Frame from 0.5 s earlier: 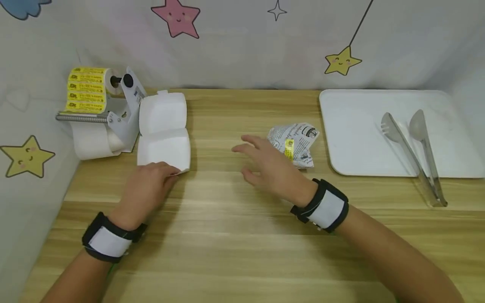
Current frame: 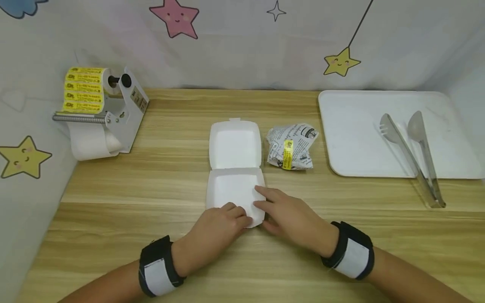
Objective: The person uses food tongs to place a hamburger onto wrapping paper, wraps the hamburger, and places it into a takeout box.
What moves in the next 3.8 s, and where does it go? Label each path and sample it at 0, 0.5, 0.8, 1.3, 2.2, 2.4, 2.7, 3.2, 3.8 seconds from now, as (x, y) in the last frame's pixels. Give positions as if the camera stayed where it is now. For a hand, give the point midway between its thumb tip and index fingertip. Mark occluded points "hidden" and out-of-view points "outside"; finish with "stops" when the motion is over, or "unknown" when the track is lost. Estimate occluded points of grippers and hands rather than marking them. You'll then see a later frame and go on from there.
clamshell takeout burger box: (236, 172) (254, 192) (254, 202) stops
hamburger wrapped in newsprint paper: (292, 146) (292, 146) (292, 146) (300, 149) (303, 139) (276, 178) (258, 225) (267, 222) (263, 221)
left hand: (241, 225) (261, 250) (264, 170) (289, 146) (289, 140) (267, 175) (249, 222) (258, 221) (252, 209)
right hand: (254, 212) (275, 237) (300, 178) (300, 147) (302, 141) (281, 175) (263, 218) (270, 219) (267, 214)

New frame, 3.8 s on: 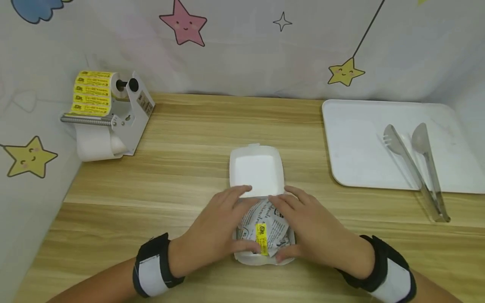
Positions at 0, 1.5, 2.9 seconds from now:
clamshell takeout burger box: (258, 195) (262, 220) hidden
left hand: (253, 215) (247, 229) unknown
right hand: (268, 221) (285, 223) unknown

